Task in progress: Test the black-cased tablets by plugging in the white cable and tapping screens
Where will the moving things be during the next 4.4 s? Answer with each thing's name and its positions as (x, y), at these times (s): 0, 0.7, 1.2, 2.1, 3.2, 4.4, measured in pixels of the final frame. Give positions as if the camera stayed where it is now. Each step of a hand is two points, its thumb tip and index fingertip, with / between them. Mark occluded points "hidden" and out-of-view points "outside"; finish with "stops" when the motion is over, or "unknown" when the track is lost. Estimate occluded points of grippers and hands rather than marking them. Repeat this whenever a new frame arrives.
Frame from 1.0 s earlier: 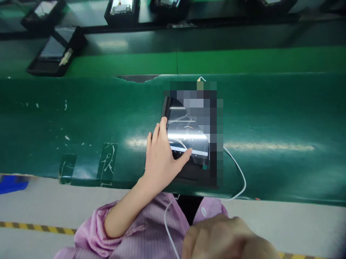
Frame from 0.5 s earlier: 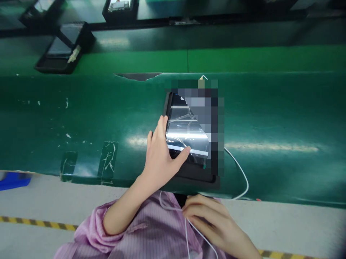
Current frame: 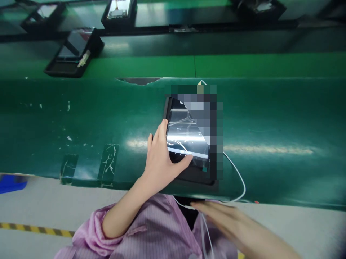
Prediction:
tablet in black tray: (189, 138) (186, 137) (180, 151) outside (278, 2) (278, 2)
tablet in taped black tray: (75, 52) (75, 52) (75, 52) (75, 52) (115, 47) (150, 153)
white earphone cable: (244, 190) (246, 187) (255, 170) (266, 148) (266, 144) (211, 158)
left hand: (188, 154)/(168, 119) (188, 159)/(174, 121) (192, 167)/(173, 123) (204, 78)/(199, 57) (134, 79)/(132, 73) (165, 163)/(132, 129)
right hand: (214, 211)/(193, 207) (193, 86)/(199, 92) unknown

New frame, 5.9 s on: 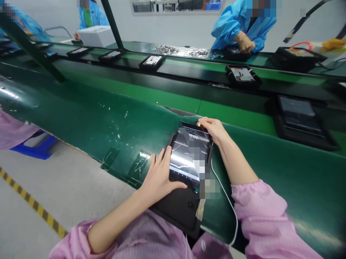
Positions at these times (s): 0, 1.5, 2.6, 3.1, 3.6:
tablet in taped black tray: (185, 173) (187, 171) (194, 170) (189, 171) (190, 170)
white earphone cable: (231, 205) (237, 218) hidden hidden (237, 223)
left hand: (184, 184)/(171, 144) (181, 167)/(174, 140) (195, 172)/(183, 139) (192, 171)/(182, 139) (192, 170)/(182, 139)
right hand: (196, 119)/(199, 125) outside unknown

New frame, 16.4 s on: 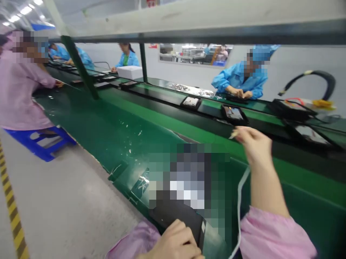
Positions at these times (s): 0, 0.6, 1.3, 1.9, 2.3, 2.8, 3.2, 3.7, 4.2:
tablet in black tray: (184, 193) (188, 193) (188, 194) (188, 191) (191, 194) (192, 192) (193, 192) (192, 191) (189, 189)
white earphone cable: (239, 205) (224, 233) (225, 234) outside outside (205, 142) (206, 143) (221, 207) (224, 245)
left hand: (204, 251)/(196, 249) (181, 203)/(178, 168) (182, 202)/(178, 168) (183, 201)/(176, 167) (182, 201)/(176, 167) (188, 207)/(178, 168) (188, 211)/(179, 169) (190, 210)/(179, 169) (185, 187)/(181, 162)
right hand: (239, 128)/(237, 129) (202, 142)/(205, 145) (201, 142)/(204, 145) (198, 142)/(202, 149) (198, 144)/(203, 150) (197, 145)/(202, 151) (198, 146)/(201, 150) (203, 146)/(203, 147) unknown

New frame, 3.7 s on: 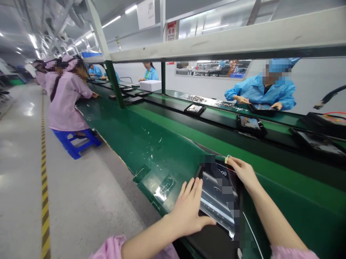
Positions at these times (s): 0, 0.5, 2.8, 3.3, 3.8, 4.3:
white earphone cable: (253, 234) outside hidden hidden outside outside
left hand: (217, 229)/(202, 180) (210, 201)/(204, 173) (222, 207)/(209, 173) (222, 206)/(211, 173) (220, 201)/(210, 173) (229, 223)/(212, 174)

